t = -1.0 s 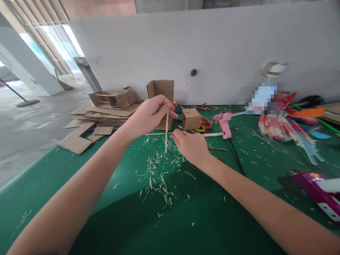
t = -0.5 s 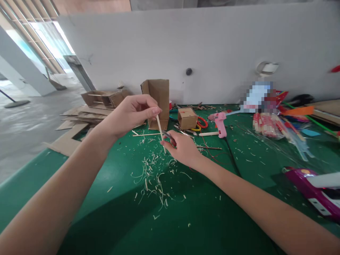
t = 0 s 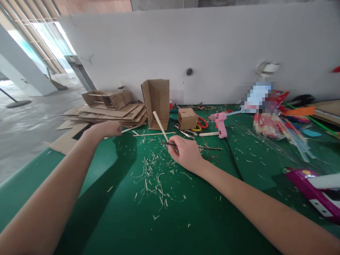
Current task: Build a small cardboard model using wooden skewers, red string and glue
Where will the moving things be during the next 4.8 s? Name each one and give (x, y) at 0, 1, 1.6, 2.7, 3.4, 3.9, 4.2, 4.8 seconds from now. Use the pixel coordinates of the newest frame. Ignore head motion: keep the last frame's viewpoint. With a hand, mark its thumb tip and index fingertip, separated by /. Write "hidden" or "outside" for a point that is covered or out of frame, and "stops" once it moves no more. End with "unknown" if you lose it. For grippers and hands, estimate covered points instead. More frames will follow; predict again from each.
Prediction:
thick pale wooden stick: (163, 130) (179, 125) (185, 127) (185, 125) (185, 125) (182, 126) (176, 129) (166, 132)
small metal craft knife: (173, 145) (181, 138) (182, 138) (182, 135) (181, 135) (180, 137) (176, 141) (176, 119)
thin wooden skewer: (126, 130) (145, 129) (152, 132) (146, 135) (140, 127) (123, 129) hidden hidden
left hand: (125, 134)/(119, 134) (132, 132)/(130, 133) (138, 138)/(136, 139) (144, 130)/(151, 135) (131, 130)/(139, 129) (121, 135)/(119, 134) (141, 114)/(139, 118) (168, 111)/(169, 109)
right hand: (170, 145)/(169, 145) (176, 138)/(176, 139) (176, 138)/(178, 140) (176, 136)/(178, 139) (177, 137)/(179, 140) (176, 138)/(177, 139) (172, 141)/(172, 141) (173, 130)/(179, 132)

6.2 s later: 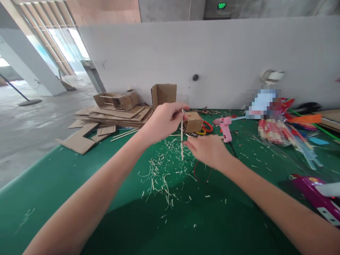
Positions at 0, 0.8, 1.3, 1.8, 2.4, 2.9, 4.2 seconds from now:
small metal craft knife: (188, 137) (191, 137) (189, 148) (188, 147) stops
thin red string: (200, 174) (199, 175) (198, 175) (193, 166) (191, 160) (190, 159) hidden
left hand: (182, 114)/(190, 110) (189, 117)/(198, 109) (191, 116)/(200, 109) (188, 115)/(198, 107) (188, 115)/(195, 112) (190, 115)/(193, 115) (190, 114)/(188, 116)
right hand: (185, 143)/(193, 147) (192, 140)/(197, 144) (187, 149)/(194, 153) stops

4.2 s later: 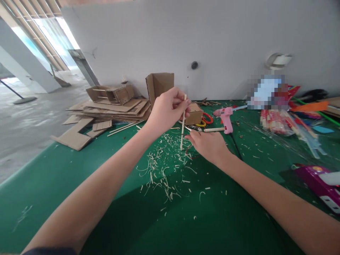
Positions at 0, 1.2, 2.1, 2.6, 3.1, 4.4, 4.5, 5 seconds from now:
small metal craft knife: (186, 136) (185, 144) (187, 137) (185, 139) (184, 146) (184, 145) (183, 144) (185, 136)

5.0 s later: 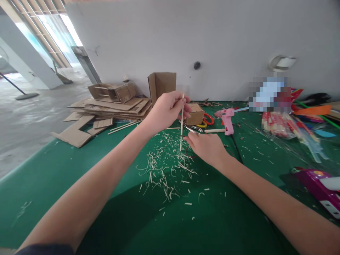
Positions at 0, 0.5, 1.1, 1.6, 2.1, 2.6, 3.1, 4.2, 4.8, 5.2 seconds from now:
thick pale wooden stick: (182, 123) (181, 122) (181, 123) (181, 123) (181, 123) (183, 122) (188, 122) (170, 132) (179, 135) (174, 130)
small metal craft knife: (185, 137) (184, 141) (184, 140) (184, 140) (184, 141) (186, 145) (203, 126) (193, 128) (178, 144) (178, 126)
left hand: (184, 100)/(189, 105) (184, 99)/(190, 105) (184, 97)/(191, 104) (184, 98)/(190, 104) (185, 99)/(189, 106) (188, 107)/(191, 110) (188, 138)/(188, 138) (154, 130)/(158, 131) (180, 117)/(182, 110) (178, 113)/(182, 111)
right hand: (185, 139)/(192, 142) (184, 144)/(191, 147) (184, 142)/(192, 144) (185, 141)/(192, 145) (184, 143)/(192, 146) (187, 144)/(194, 148) (207, 128)/(209, 139) (198, 131)/(196, 135) (179, 147)/(179, 150) (181, 128)/(187, 131)

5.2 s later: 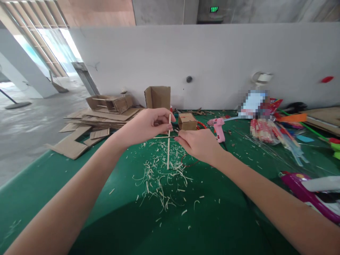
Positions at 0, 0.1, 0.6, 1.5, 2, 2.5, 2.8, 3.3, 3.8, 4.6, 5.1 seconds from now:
thick pale wooden stick: (169, 142) (169, 142) (170, 140) (169, 140) (168, 137) (170, 137) (174, 136) (169, 135) (172, 136) stops
small metal craft knife: (174, 137) (174, 138) (173, 137) (171, 165) (173, 137) (173, 138) (176, 138) (172, 152) (173, 154) (173, 151) (176, 142)
left hand: (173, 127)/(176, 125) (172, 127)/(175, 126) (174, 127)/(174, 127) (175, 126)/(172, 128) (173, 126)/(170, 129) (174, 123)/(175, 127) (178, 123)/(180, 126) (172, 123)/(173, 125) stops
right hand: (176, 139)/(182, 141) (175, 138)/(182, 140) (173, 141)/(180, 143) (172, 156)/(182, 159) (172, 147)/(179, 148) (173, 139)/(182, 140) (176, 144)/(184, 145) (171, 149)/(180, 151) (172, 150)/(180, 154) (173, 150)/(181, 152) (175, 147)/(183, 150)

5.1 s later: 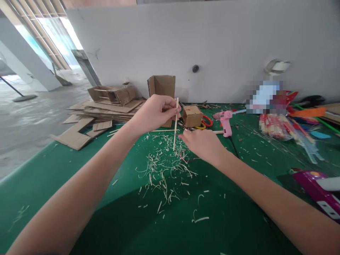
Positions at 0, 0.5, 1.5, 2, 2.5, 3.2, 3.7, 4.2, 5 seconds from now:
small metal craft knife: (180, 135) (183, 128) (180, 130) (180, 133) (178, 131) (178, 143) (178, 137) (179, 125) (178, 132)
right hand: (179, 139)/(187, 143) (182, 132)/(185, 138) (180, 131)/(185, 136) (178, 136)/(184, 139) (177, 138)/(183, 141) (178, 142)/(185, 144) (177, 141)/(185, 144) (180, 127)/(186, 129) (178, 135)/(184, 138)

